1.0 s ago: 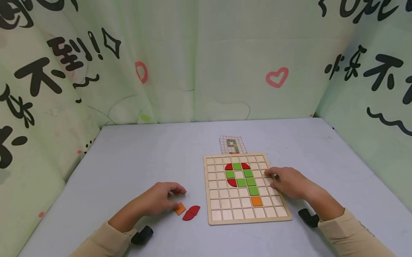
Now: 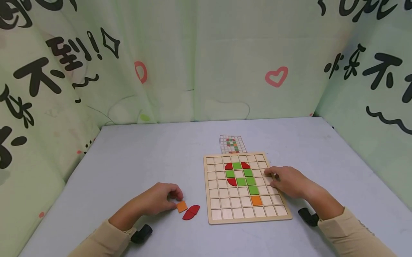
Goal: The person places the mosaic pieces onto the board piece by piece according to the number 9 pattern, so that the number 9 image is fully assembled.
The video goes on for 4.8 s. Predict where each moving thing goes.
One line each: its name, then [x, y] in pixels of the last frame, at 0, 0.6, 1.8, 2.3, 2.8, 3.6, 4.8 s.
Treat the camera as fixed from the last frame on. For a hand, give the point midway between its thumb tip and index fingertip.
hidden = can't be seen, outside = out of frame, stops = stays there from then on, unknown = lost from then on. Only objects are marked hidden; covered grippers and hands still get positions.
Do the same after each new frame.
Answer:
orange square tile: [182, 206] [184, 206] [184, 200] [184, 199] [185, 197] [186, 196] hidden
left hand: [186, 203] [189, 203] [191, 199] [191, 198] [191, 197] [197, 199] [202, 204]

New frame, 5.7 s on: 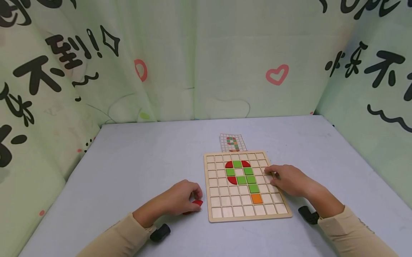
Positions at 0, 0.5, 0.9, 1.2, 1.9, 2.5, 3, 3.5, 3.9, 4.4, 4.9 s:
red quarter-circle tile: [198, 203] [198, 201] [199, 201] [199, 200] [200, 199] [199, 197] [198, 197] [200, 195] [213, 195] [234, 198] [250, 203]
left hand: [206, 203] [206, 201] [205, 199] [205, 198] [205, 197] [209, 198] [204, 197] [205, 196] [219, 196] [240, 198] [254, 201]

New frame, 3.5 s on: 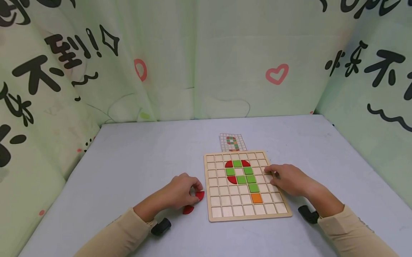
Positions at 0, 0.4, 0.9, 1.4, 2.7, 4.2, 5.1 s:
red quarter-circle tile: [200, 195] [213, 195] [234, 198] [250, 202] [259, 208] stops
left hand: [205, 195] [219, 195] [240, 198] [254, 201] [262, 207] stops

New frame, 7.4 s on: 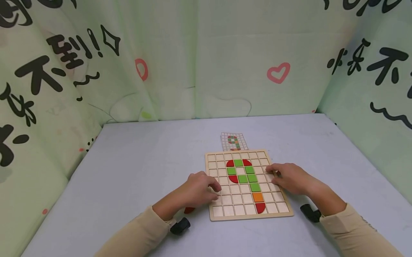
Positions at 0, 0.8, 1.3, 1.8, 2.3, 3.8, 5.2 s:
orange square tile: [187, 193] [187, 193] [187, 193] [187, 193] [186, 191] [219, 194] [244, 206]
left hand: [224, 194] [205, 186] [199, 187] [194, 190] [192, 192] [224, 194] [250, 205]

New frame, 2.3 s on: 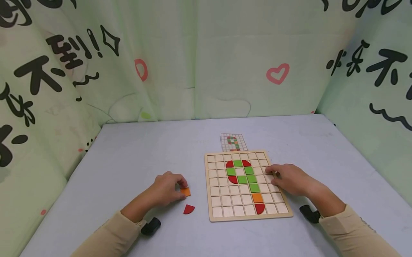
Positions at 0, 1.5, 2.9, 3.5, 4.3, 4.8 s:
orange square tile: [185, 192] [218, 195] [244, 207] [246, 209] [249, 209] [250, 209]
left hand: [192, 192] [223, 195] [249, 205] [251, 206] stops

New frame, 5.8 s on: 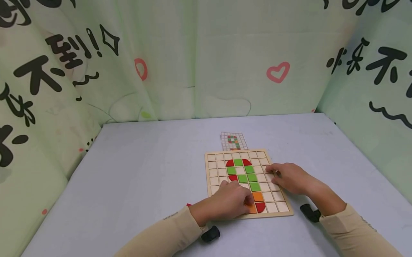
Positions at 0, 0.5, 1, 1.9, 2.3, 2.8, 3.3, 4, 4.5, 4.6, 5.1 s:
left hand: [255, 207] [256, 206] [256, 204] [235, 191] [223, 192] [210, 198] [202, 202] [199, 207] [198, 205] stops

